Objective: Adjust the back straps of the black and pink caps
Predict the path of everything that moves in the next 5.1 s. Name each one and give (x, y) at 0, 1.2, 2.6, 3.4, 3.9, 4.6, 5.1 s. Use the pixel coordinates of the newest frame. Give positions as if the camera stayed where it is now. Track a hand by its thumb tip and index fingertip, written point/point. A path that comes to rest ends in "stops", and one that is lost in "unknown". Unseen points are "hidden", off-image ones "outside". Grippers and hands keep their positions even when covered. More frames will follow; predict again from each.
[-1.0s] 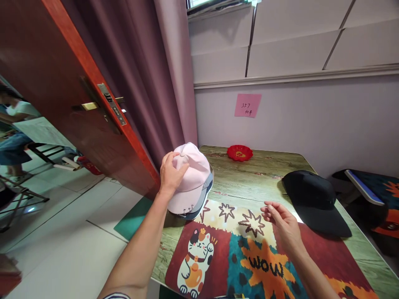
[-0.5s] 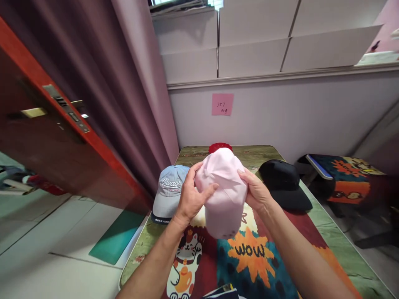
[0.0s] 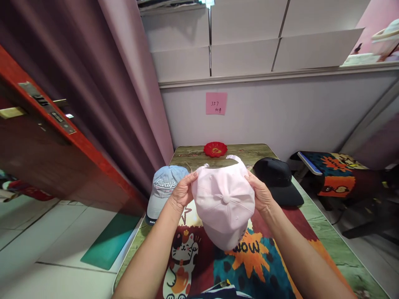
pink baseball cap: (224, 203) (223, 205) (229, 205) (230, 207) (230, 207) (228, 210) (227, 216)
left hand: (200, 172)/(208, 174) (217, 185)/(218, 184) (229, 187)/(224, 179) (229, 193)/(227, 183) (228, 191)/(226, 183) (227, 196)/(226, 187) (228, 199)/(226, 191)
right hand: (243, 177)/(236, 168) (227, 178)/(225, 185) (228, 175)/(234, 186) (228, 185)/(232, 193) (226, 183)/(231, 191) (224, 186)/(229, 191) (223, 201)/(222, 185)

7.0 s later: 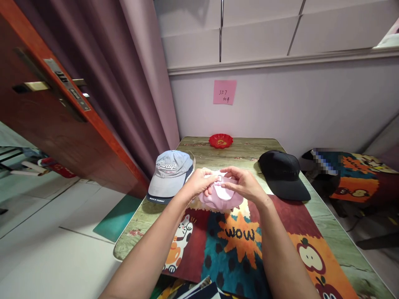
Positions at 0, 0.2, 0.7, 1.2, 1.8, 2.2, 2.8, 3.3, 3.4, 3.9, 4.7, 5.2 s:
pink baseball cap: (221, 193) (223, 183) (222, 185) (223, 185) (226, 186) (227, 186) (230, 187) (231, 188) (231, 188) (232, 188) (232, 187) (230, 185)
left hand: (222, 177)/(217, 183) (220, 173)/(218, 177) (221, 175)/(216, 175) (219, 174)/(222, 175) (228, 182)/(224, 175) (228, 182)/(227, 175) (227, 181)/(231, 177) (229, 183)/(233, 178) (228, 184)/(233, 179) (229, 186)/(236, 182) (230, 184)/(234, 179) (231, 178)/(232, 173)
right hand: (223, 185)/(221, 175) (232, 177)/(230, 175) (219, 176)/(218, 175) (225, 175)/(225, 176) (230, 168)/(230, 175) (229, 173)/(236, 179) (237, 178)/(238, 180) (236, 180)/(235, 183) (235, 180)/(235, 184) (237, 184)/(237, 187) (233, 180)/(235, 185) (230, 172)/(232, 177)

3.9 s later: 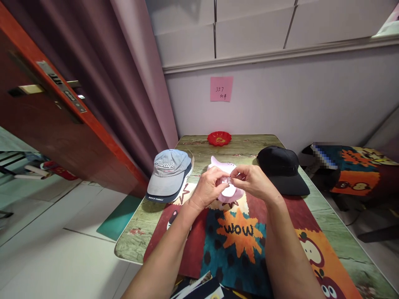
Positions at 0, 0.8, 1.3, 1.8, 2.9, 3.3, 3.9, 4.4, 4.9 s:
left hand: (226, 183)/(232, 178) (226, 181)/(230, 176) (227, 174)/(227, 170) (227, 174)/(231, 171) (231, 178)/(227, 173) (230, 178)/(228, 171) (225, 174)/(228, 172) (225, 175)/(228, 174) (228, 176)/(230, 176)
right hand: (233, 180)/(233, 184) (229, 176)/(232, 181) (226, 169)/(228, 174) (230, 173)/(231, 175) (230, 174)/(231, 176) (227, 171)/(230, 173) (228, 169)/(232, 172) (231, 172)/(233, 174) (229, 173)/(234, 177)

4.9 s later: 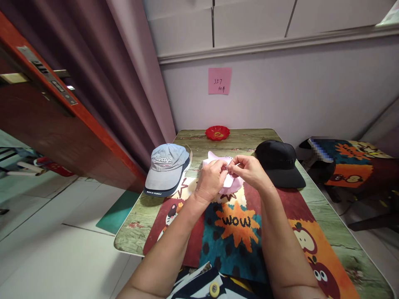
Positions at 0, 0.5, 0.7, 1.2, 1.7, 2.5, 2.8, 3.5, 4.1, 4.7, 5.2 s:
pink baseball cap: (229, 178) (229, 177) (228, 177) (227, 178) (227, 178) (222, 178) (218, 178) (215, 177) (219, 178) stops
left hand: (226, 170)/(228, 170) (228, 172)/(229, 168) (227, 171)/(227, 167) (228, 172)/(225, 167) (227, 173)/(227, 169) (221, 174)/(217, 170) (215, 173)/(211, 169) (212, 172)/(210, 167) (218, 168)/(217, 165) (221, 167)/(219, 168) (223, 171)/(218, 163)
right hand: (227, 167)/(232, 171) (227, 168)/(232, 170) (226, 168)/(231, 169) (223, 166)/(228, 169) (226, 169)/(229, 172) (221, 169)/(222, 172) (218, 176)/(213, 171) (215, 171)/(209, 167) (218, 167)/(217, 168) (219, 169)/(218, 166) (220, 167)/(219, 162)

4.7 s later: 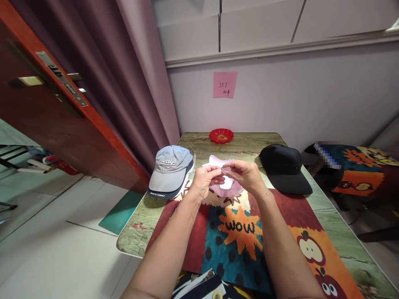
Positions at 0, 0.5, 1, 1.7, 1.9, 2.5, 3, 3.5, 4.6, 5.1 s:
left hand: (226, 171)/(223, 171) (228, 175)/(223, 166) (226, 171)/(225, 165) (228, 175)/(228, 169) (227, 176)/(228, 170) (228, 178)/(233, 174) (226, 173)/(226, 170) (224, 172)/(225, 169) (231, 174)/(224, 173) (230, 171)/(227, 174)
right hand: (224, 172)/(223, 169) (225, 170)/(224, 165) (227, 168)/(225, 166) (229, 168)/(232, 171) (230, 169)/(233, 173) (232, 175)/(235, 178) (225, 166)/(228, 171) (225, 164)/(227, 169) (225, 166)/(228, 171) (226, 167)/(228, 172)

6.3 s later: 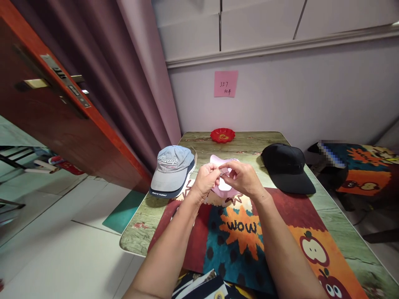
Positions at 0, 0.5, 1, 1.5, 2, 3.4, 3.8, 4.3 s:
pink baseball cap: (224, 182) (226, 179) (225, 180) (226, 178) (227, 177) (226, 174) (227, 172) (227, 170)
left hand: (222, 174)/(222, 175) (211, 169)/(211, 170) (222, 167)/(225, 166) (226, 170)/(223, 174) (228, 172)/(231, 166) (227, 171)/(228, 168) (226, 167)/(227, 166) (218, 161)/(217, 162)
right hand: (224, 176)/(219, 170) (229, 174)/(227, 168) (225, 174)/(224, 169) (226, 174)/(226, 170) (230, 172)/(231, 171) (230, 165)/(231, 172) (231, 164)/(232, 171) (228, 166)/(229, 161)

